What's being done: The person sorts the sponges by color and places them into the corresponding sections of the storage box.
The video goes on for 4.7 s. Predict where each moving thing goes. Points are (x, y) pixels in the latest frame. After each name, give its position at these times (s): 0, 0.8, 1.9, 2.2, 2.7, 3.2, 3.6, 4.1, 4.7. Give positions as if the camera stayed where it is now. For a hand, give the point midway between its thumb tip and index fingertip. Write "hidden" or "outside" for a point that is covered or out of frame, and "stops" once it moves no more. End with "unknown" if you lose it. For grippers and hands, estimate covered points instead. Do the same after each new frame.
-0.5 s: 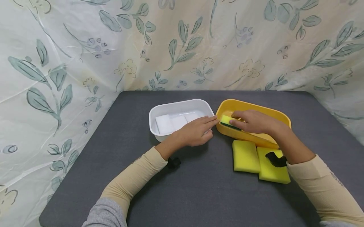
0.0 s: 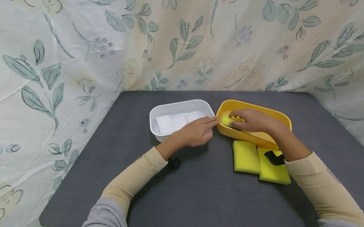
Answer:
yellow sponge with green scouring pad: (246, 157) (246, 157) (246, 157) (246, 157) (243, 158) (243, 161) (245, 152) (249, 144) (249, 139)
right hand: (230, 122) (230, 126) (233, 140) (235, 160) (237, 163) (238, 163) (240, 153) (245, 146) (246, 142)

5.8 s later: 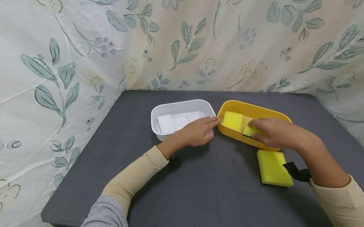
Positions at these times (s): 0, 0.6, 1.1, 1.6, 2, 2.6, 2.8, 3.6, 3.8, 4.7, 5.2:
yellow sponge with green scouring pad: (275, 168) (275, 168) (275, 168) (275, 168) (275, 168) (275, 168) (275, 168) (273, 171) (272, 169) (272, 165) (278, 142)
right hand: (252, 134) (253, 131) (253, 130) (251, 131) (252, 133) (254, 134) (256, 140) (268, 177) (269, 178) (270, 170) (275, 150)

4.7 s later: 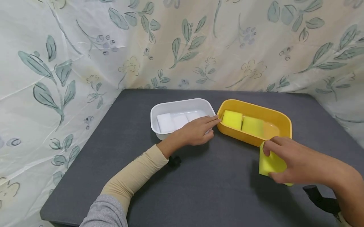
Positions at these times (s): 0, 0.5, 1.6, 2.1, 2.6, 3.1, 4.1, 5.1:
yellow sponge with green scouring pad: (275, 163) (281, 144) (280, 138) (278, 135) (276, 134) (274, 133) (275, 132) (271, 130)
right hand: (270, 169) (275, 149) (275, 143) (276, 140) (275, 139) (274, 136) (278, 135) (273, 138)

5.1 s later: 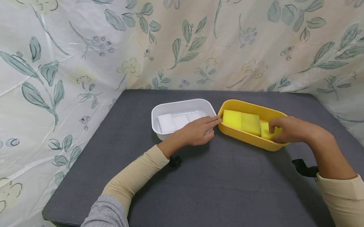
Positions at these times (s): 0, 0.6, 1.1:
right hand: (273, 138) (268, 139) (263, 137)

